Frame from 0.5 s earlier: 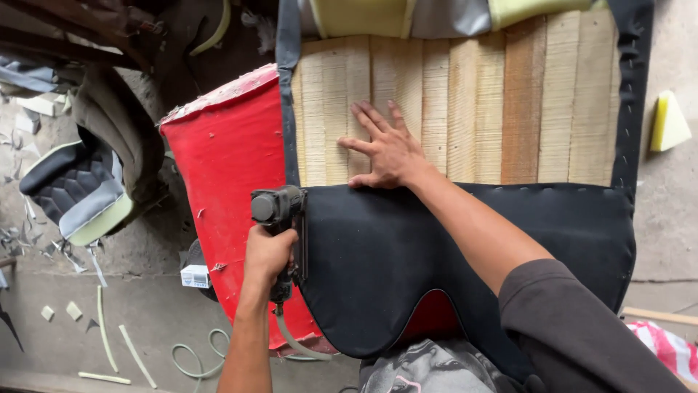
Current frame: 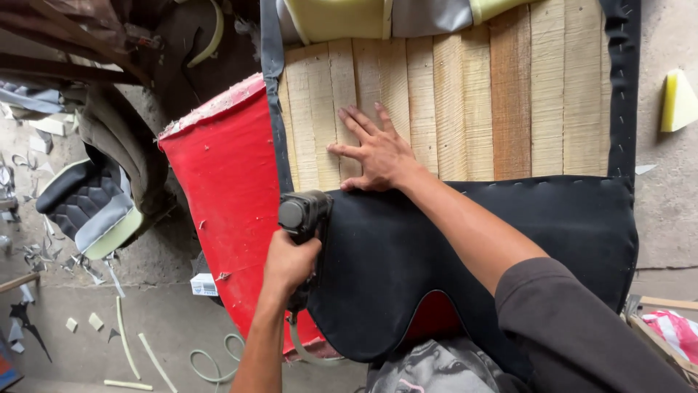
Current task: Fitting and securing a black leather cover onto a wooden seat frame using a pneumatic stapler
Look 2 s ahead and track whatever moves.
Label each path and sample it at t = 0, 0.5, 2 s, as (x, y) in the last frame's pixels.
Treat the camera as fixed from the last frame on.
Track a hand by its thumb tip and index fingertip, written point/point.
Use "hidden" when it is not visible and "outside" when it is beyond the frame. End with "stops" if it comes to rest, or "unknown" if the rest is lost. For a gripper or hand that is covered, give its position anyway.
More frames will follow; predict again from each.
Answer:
pneumatic stapler: (304, 231) (331, 223) (271, 300)
left hand: (317, 244)/(318, 257) (340, 234)/(337, 252) (298, 295)/(271, 294)
right hand: (341, 189)/(332, 150) (348, 155)/(333, 140) (461, 183)/(475, 143)

